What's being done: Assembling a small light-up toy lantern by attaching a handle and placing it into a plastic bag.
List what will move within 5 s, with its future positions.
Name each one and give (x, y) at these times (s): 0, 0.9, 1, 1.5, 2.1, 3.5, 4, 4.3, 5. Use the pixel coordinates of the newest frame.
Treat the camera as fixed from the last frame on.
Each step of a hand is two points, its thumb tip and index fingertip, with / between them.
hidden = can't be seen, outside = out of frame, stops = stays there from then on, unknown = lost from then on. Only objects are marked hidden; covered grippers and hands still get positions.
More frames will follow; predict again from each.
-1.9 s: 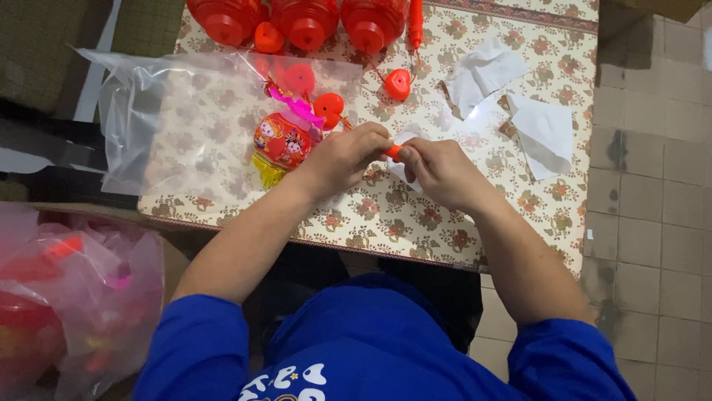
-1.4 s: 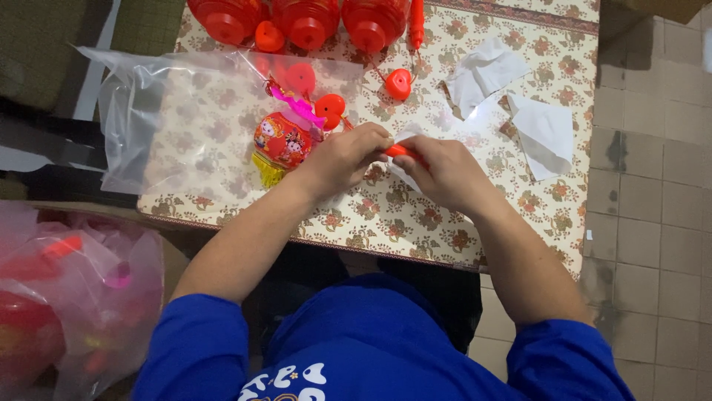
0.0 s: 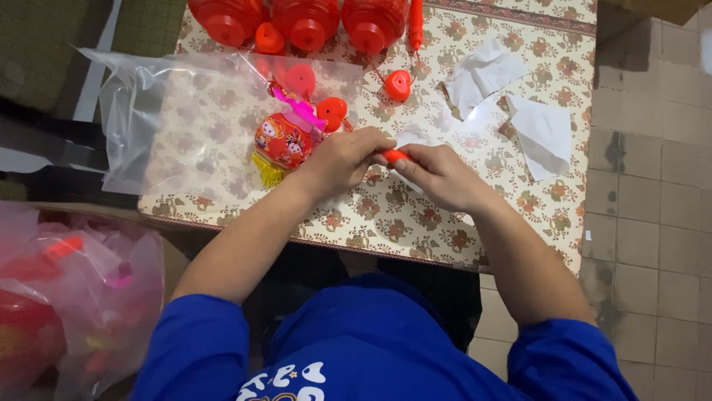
small red toy lantern with pink roof: (284, 139) (284, 139) (284, 139) (284, 139) (284, 139) (342, 148) (370, 155) (360, 143) (364, 149)
red tube handle: (402, 158) (406, 150) (406, 150) (408, 151) (417, 141) (411, 162) (427, 153) (425, 152) (421, 157)
red handle cap with wire: (389, 155) (391, 148) (390, 148) (390, 147) (394, 133) (423, 124) (443, 115) (433, 115) (423, 125)
left hand: (390, 160)/(392, 152) (392, 159)/(396, 143) (392, 160)/(397, 145) (395, 160)/(397, 136) (295, 151)/(283, 72) (324, 152)/(344, 77) (349, 149)/(385, 95) (337, 130)/(379, 85) (342, 136)/(385, 95)
right hand: (394, 157)/(388, 167) (398, 148)/(391, 146) (399, 147)/(391, 147) (402, 147)/(398, 150) (418, 138)/(410, 144) (432, 130)/(404, 141) (452, 123)/(420, 130) (443, 122)/(410, 130) (430, 141)/(400, 144)

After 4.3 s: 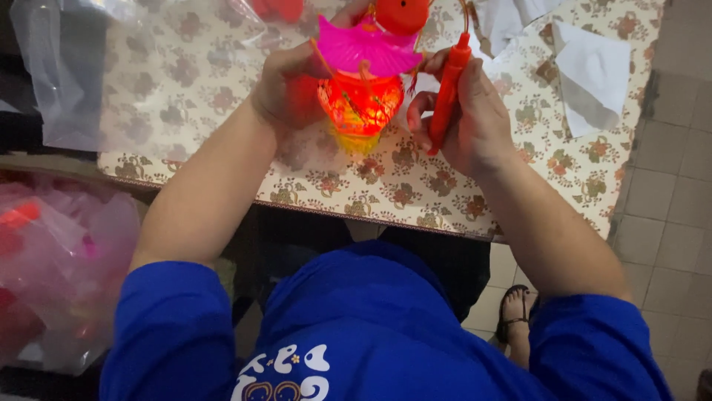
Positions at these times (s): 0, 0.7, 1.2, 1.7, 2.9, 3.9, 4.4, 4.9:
small red toy lantern with pink roof: (362, 91) (368, 95) (365, 102) (366, 104) (368, 100) (371, 91) (357, 84) (337, 71)
red handle cap with wire: (461, 51) (446, 64) (442, 67) (443, 64) (442, 67) (441, 65) (443, 57) (440, 51)
left hand: (330, 73)/(389, 4) (336, 82)/(397, 19) (326, 89)/(395, 37) (311, 107)/(390, 55) (329, 114)/(395, 55) (333, 104)/(393, 54) (325, 78)/(366, 27) (336, 42)/(343, 22)
right hand: (475, 62)/(428, 72) (454, 89)/(413, 90) (444, 114)/(409, 94) (446, 117)/(412, 96) (444, 118)/(412, 99) (444, 109)/(411, 100) (439, 114)/(424, 96) (446, 100)/(410, 89)

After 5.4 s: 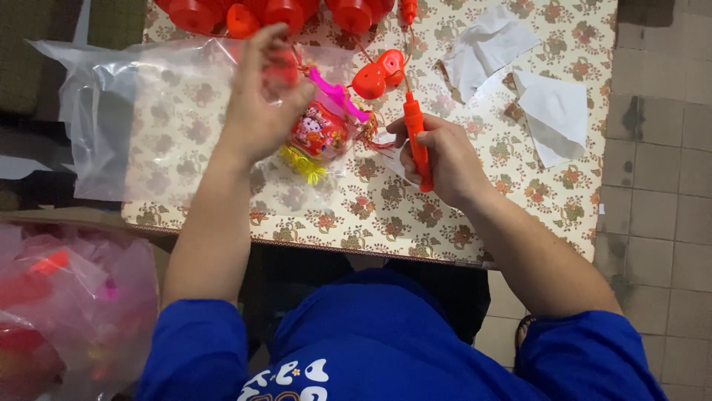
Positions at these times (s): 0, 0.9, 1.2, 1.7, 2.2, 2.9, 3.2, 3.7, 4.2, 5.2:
red tube handle: (419, 150) (413, 169) (417, 175) (414, 168) (399, 148) (402, 141) (402, 138) (415, 158) (409, 161) (406, 160)
red handle cap with wire: (411, 106) (391, 132) (391, 147) (386, 137) (375, 131) (373, 126) (373, 120) (376, 128) stops
left hand: (317, 80)/(286, 25) (382, 129)/(400, 105) (384, 136)/(387, 114) (388, 141)/(393, 118) (377, 133)/(380, 115) (381, 133)/(379, 111) (379, 126)/(376, 106) (383, 135)/(381, 113) stops
right hand: (422, 143)/(392, 135) (416, 160)/(392, 168) (409, 150)/(391, 172) (406, 140)/(395, 174) (394, 150)/(375, 148) (390, 146)/(390, 134) (405, 126)/(400, 161) (405, 139)/(384, 147) (398, 145)/(381, 164) (396, 141)/(381, 164)

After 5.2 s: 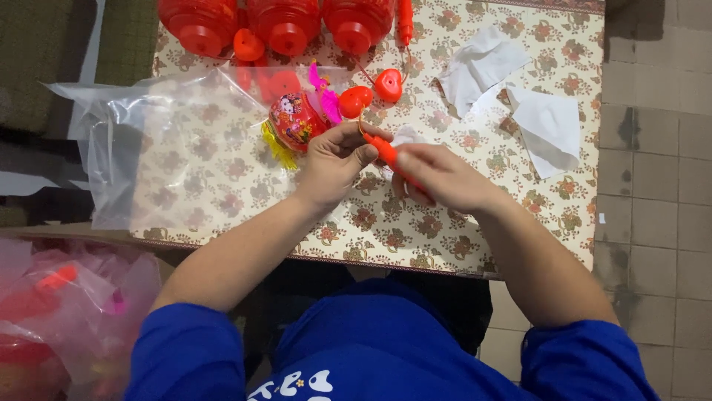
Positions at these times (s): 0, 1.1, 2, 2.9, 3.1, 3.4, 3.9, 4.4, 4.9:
red tube handle: (406, 173) (405, 173) (400, 162) (400, 163) (412, 145) (424, 149) (415, 140) (380, 145) (362, 134)
red handle cap with wire: (377, 144) (376, 142) (377, 144) (377, 142) (377, 143) (392, 149) (392, 153) (392, 157) (392, 162)
left hand: (381, 147)/(379, 129) (380, 145)/(381, 127) (385, 149)/(384, 129) (382, 146)/(380, 125) (383, 141)/(382, 120) (382, 141)/(389, 127) (391, 151)/(387, 144) (385, 152)/(378, 132) (353, 133)/(357, 112)
right hand: (396, 154)/(382, 176) (404, 151)/(383, 175) (386, 170)/(389, 161) (389, 175)/(397, 162) (399, 161)/(404, 149) (412, 142)/(417, 135) (422, 126)/(423, 118) (412, 132)/(389, 144) (407, 135)/(396, 137)

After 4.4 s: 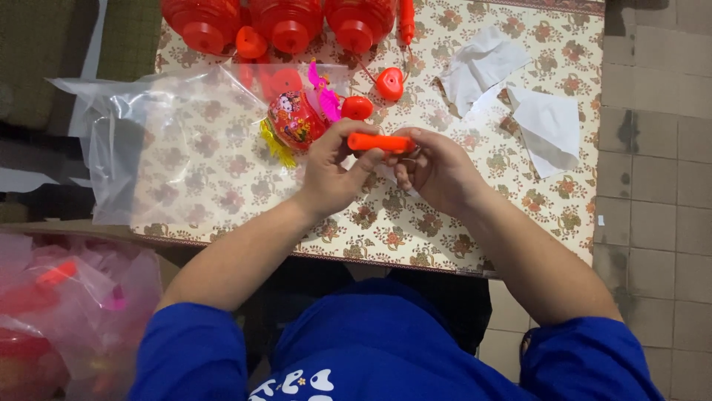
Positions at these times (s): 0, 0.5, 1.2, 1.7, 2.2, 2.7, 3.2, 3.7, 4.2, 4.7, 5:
red tube handle: (380, 144) (363, 133) (359, 130) (352, 127) (372, 146) (371, 144) (369, 144) (370, 144) (368, 142) (367, 143) (389, 140)
blue and white AA battery: hidden hidden (419, 137) (426, 118) (429, 104) (430, 106) (423, 111) stops
blue and white AA battery: hidden hidden hidden (459, 117) (454, 111) (452, 112) (469, 111) (454, 111) (451, 111) (445, 117) (445, 117)
left hand: (385, 151)/(378, 130) (354, 130)/(358, 110) (341, 134)/(347, 113) (334, 127)/(341, 110) (368, 148)/(367, 131) (366, 146)/(367, 132) (364, 145)/(365, 132) (363, 145)/(365, 130) (363, 143)/(363, 132) (359, 143)/(362, 129) (392, 161)/(380, 138)
right hand: (412, 131)/(390, 143) (407, 134)/(397, 136) (403, 142)/(403, 131) (429, 118)/(438, 108) (422, 108)/(431, 100) (423, 112)/(429, 101) (459, 105)/(447, 87) (442, 115)/(441, 92) (438, 116)/(442, 92) (458, 89)/(469, 73) (420, 134)/(410, 116)

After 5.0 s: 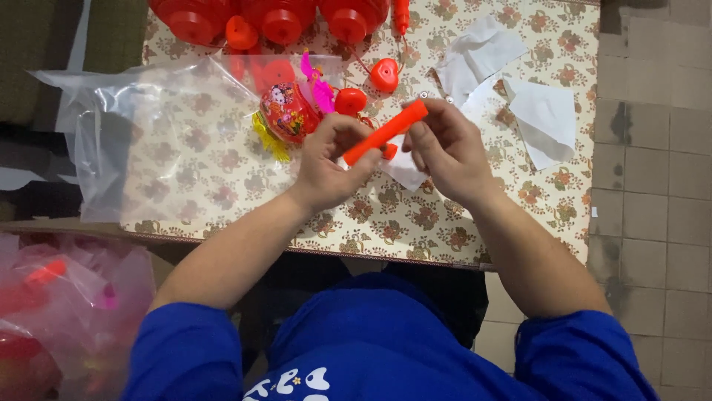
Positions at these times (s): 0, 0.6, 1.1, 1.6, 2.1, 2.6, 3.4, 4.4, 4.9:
red tube handle: (385, 133) (430, 130) (408, 129) (407, 140) (409, 139) (400, 139) (398, 145) (404, 145) (403, 149)
red handle cap with wire: (388, 151) (386, 148) (387, 147) (379, 145) (387, 133) (381, 138) (373, 126) (375, 132) (376, 133)
left hand: (388, 154)/(376, 131) (367, 152)/(381, 141) (381, 161)/(387, 141) (380, 153)/(388, 137) (381, 137)/(396, 123) (372, 125)/(381, 113) (375, 129)/(378, 114) (385, 136)/(386, 122) (384, 138)/(385, 123)
right hand: (417, 126)/(406, 108) (436, 101)/(413, 119) (404, 122)/(404, 144) (386, 146)/(394, 132) (392, 142)/(398, 135) (390, 140)/(390, 132) (387, 149)/(393, 135) (386, 151)/(392, 128) (385, 157)/(389, 124)

